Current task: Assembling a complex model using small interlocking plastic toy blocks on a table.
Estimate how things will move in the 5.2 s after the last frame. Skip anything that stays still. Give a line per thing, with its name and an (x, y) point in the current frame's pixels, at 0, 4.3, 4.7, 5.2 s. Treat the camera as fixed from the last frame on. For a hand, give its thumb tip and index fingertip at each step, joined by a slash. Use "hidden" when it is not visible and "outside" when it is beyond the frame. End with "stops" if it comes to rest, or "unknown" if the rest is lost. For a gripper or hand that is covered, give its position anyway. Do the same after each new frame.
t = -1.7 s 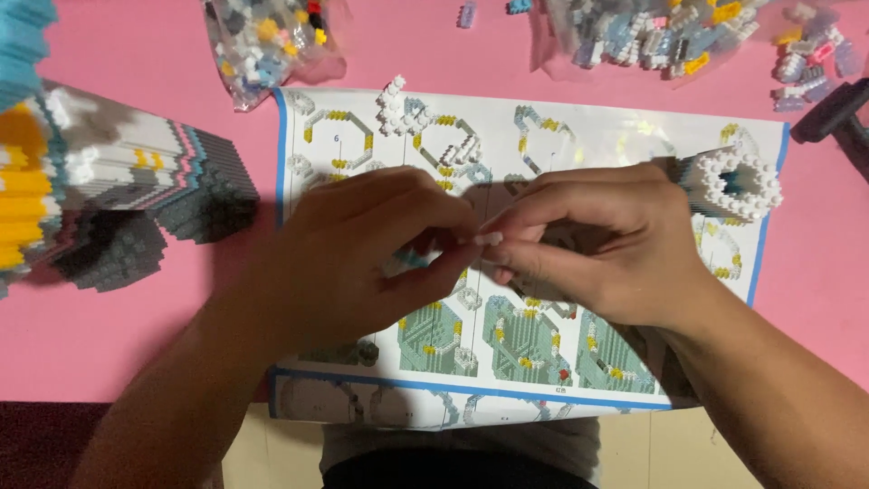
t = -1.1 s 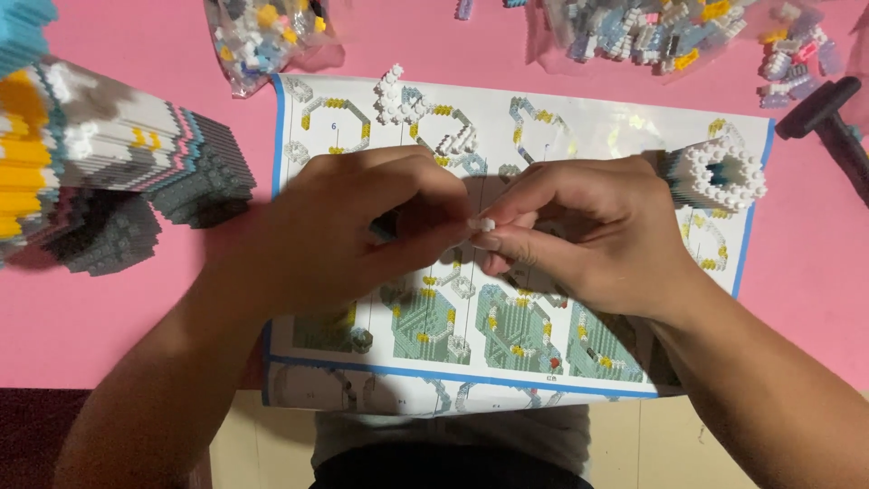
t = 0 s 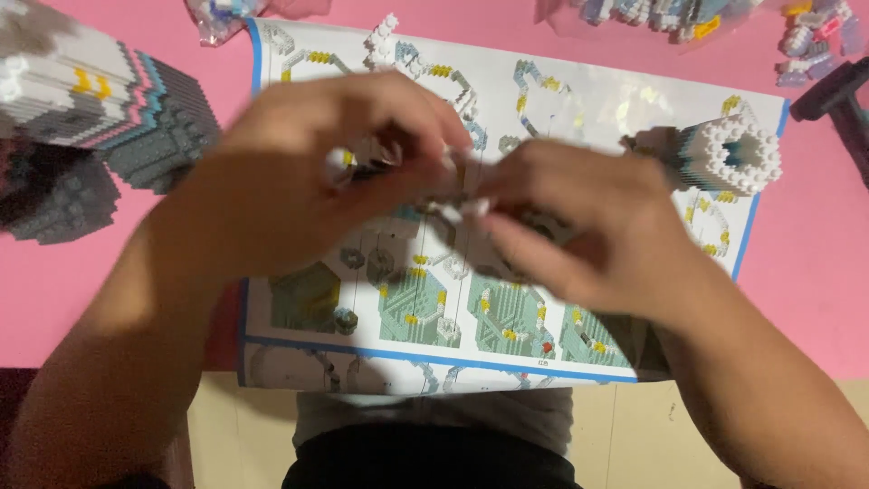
small white block cluster: (474, 208) (467, 161) (451, 174) (468, 152)
right hand: (482, 219)/(478, 218) (480, 175)/(438, 135) (471, 197)/(463, 157) (486, 160)/(468, 125)

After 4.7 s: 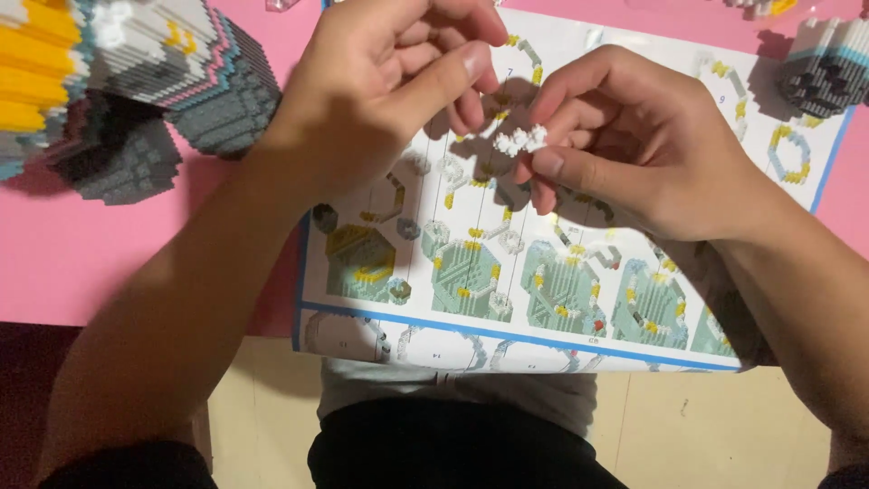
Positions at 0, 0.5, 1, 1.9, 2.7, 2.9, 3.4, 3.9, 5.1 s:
small white block cluster: (520, 140) (537, 119) (544, 98) (542, 112) (542, 110) (552, 95) stops
tiny white brick: hidden hidden hidden hidden hidden (535, 125) hidden hidden (510, 80)
left hand: (476, 61)/(494, 51) (485, 98)/(506, 97) (518, 114)/(503, 132) (519, 129)/(509, 142) (526, 128)/(514, 146) (527, 131)/(521, 146) (510, 151)/(491, 144) (496, 94)/(519, 88) (515, 107)/(517, 68)
right hand: (540, 165)/(535, 123) (556, 127)/(539, 90) (553, 113)/(565, 83) (552, 112)/(564, 99) (549, 107)/(567, 94) (557, 92)/(573, 89) (563, 96)/(568, 81) (559, 101)/(573, 87) (571, 100)/(588, 78)

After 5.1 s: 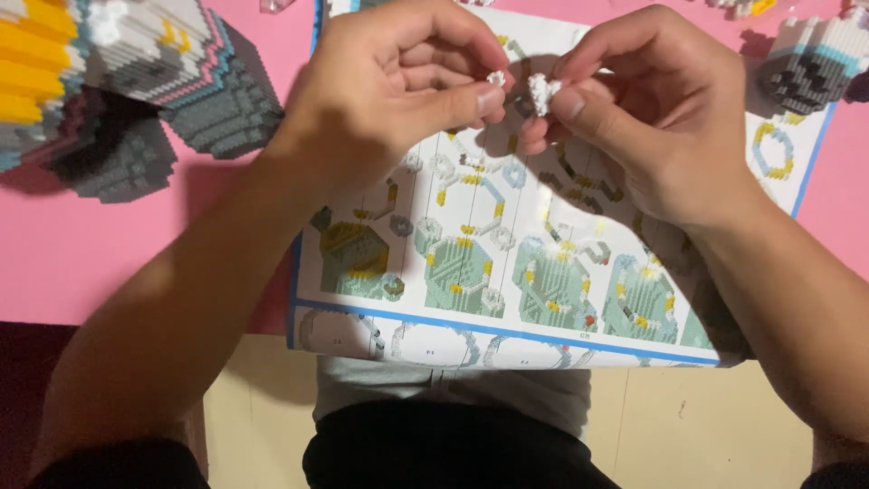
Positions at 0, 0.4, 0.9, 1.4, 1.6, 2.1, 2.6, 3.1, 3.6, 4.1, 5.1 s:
small white block cluster: (542, 94) (544, 90) (541, 87) (551, 113) (556, 120) (541, 98) (534, 94) stops
tiny white brick: (496, 79) (500, 78) (501, 54) (501, 59) (503, 70) (507, 74) (521, 87) hidden hidden hidden hidden
left hand: (501, 104)/(503, 67) (509, 95)/(524, 63) (501, 81)/(527, 28) (497, 80)/(514, 48) (502, 92)/(511, 65) (505, 99)/(510, 63) (513, 101)/(528, 76) (512, 98)/(523, 76) (509, 100)/(518, 66) (511, 102)/(519, 79) (510, 96)/(522, 80)
right hand: (557, 98)/(573, 76) (555, 109)/(562, 79) (548, 112)/(562, 74) (551, 116)/(575, 94) (552, 123)/(583, 99) (550, 108)/(535, 69) (545, 110)/(544, 76) (540, 114)/(551, 77) (540, 108)/(553, 72) (541, 109)/(555, 79) (538, 117)/(546, 88)

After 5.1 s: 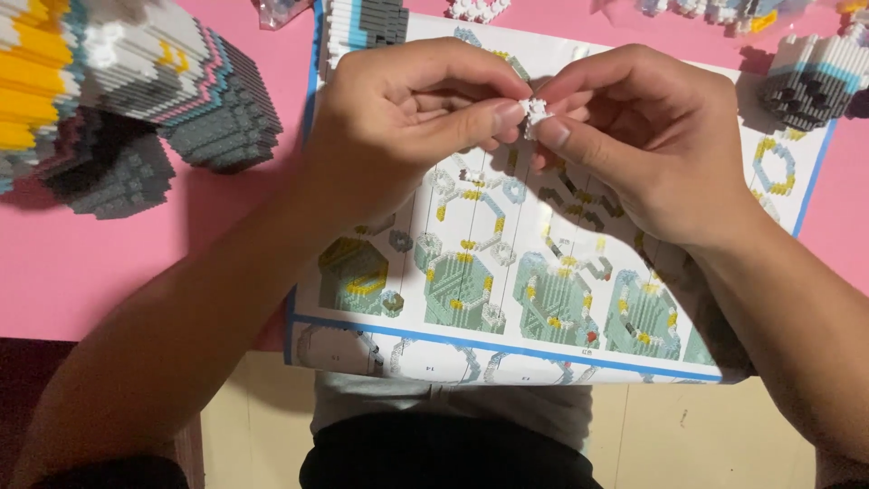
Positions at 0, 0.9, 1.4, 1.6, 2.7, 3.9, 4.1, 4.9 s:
curved white block assembly: (478, 9) (478, 9) (478, 9) (478, 9) (478, 9) outside (561, 35) (554, 103)
small white block cluster: (534, 114) (532, 121) (531, 128) (531, 126) (488, 142) hidden hidden (497, 92)
left hand: (513, 115)/(524, 99) (514, 128)/(521, 110) (519, 134)/(518, 119) (516, 137)/(518, 108) (479, 127)/(469, 144) (499, 83)/(508, 89) (503, 64)/(525, 57) (534, 109)/(525, 104)
right hand: (540, 135)/(548, 105) (534, 142)/(538, 113) (534, 146)/(537, 123) (536, 144)/(539, 114) (483, 215)/(477, 198) (567, 41)/(575, 26) (563, 76)/(571, 62) (547, 118)/(548, 96)

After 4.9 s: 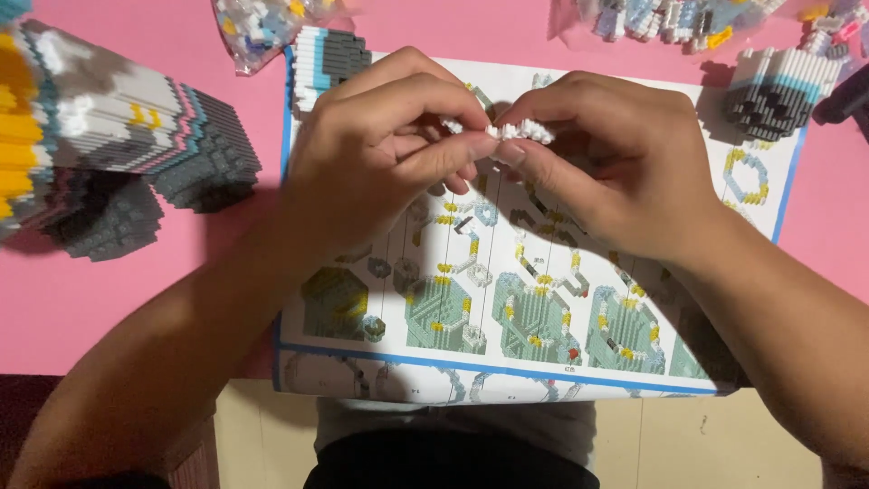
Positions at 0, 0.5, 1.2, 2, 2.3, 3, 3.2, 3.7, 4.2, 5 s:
small white block cluster: (454, 126) (453, 129) (441, 128) (458, 119) (464, 116) (468, 99) (468, 90) (477, 118) (495, 126) (498, 129)
tiny white brick: hidden hidden hidden hidden (567, 106) (528, 122) (526, 118) (519, 122) hidden hidden
left hand: (491, 141)/(481, 137) (491, 143)/(482, 146) (488, 156)/(478, 154) (481, 149)/(481, 148) (477, 145)/(513, 102) (465, 117)/(472, 63) (467, 108)/(479, 70) (470, 117)/(476, 99) (483, 130)/(482, 112) (482, 135)/(488, 118)
right hand: (506, 147)/(507, 126) (501, 139)/(503, 132) (498, 128)/(507, 130) (497, 136)/(508, 110) (554, 104)/(559, 98) (533, 126)/(533, 112) (524, 129)/(540, 100) (517, 133)/(538, 121) (510, 140)/(550, 126) (507, 145)/(545, 129)

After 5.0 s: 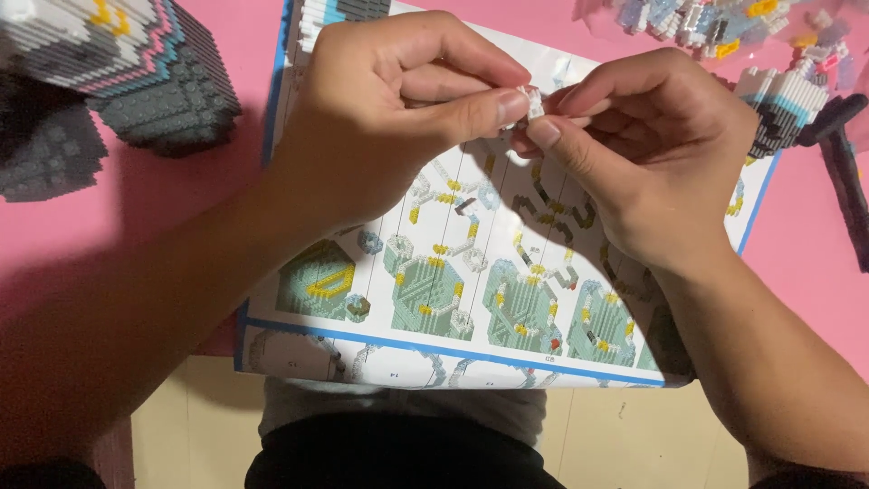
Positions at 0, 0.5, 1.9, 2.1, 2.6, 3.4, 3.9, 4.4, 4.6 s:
curved white block assembly: hidden hidden (505, 121) (505, 121) (505, 121) (505, 121) (505, 121) (537, 104) (531, 90)
small white block cluster: (530, 105) (531, 101) (485, 49) (502, 70) (524, 126) (626, 58) (707, 20) (639, 59) (623, 62)
left hand: (523, 107)/(526, 90) (528, 102)/(535, 89) (502, 71)/(444, 112) (511, 99)/(523, 48) (534, 156)/(501, 126) (475, 154)/(472, 149) (506, 172)/(529, 78) (520, 155)/(549, 81) (519, 151)/(545, 58)
right hand: (530, 125)/(573, 113) (530, 123)/(580, 118) (472, 216)/(463, 195) (482, 202)/(479, 191) (537, 119)/(531, 83) (630, 57)/(633, 46) (712, 16)/(715, 21) (636, 57)/(655, 43) (617, 61)/(634, 47)

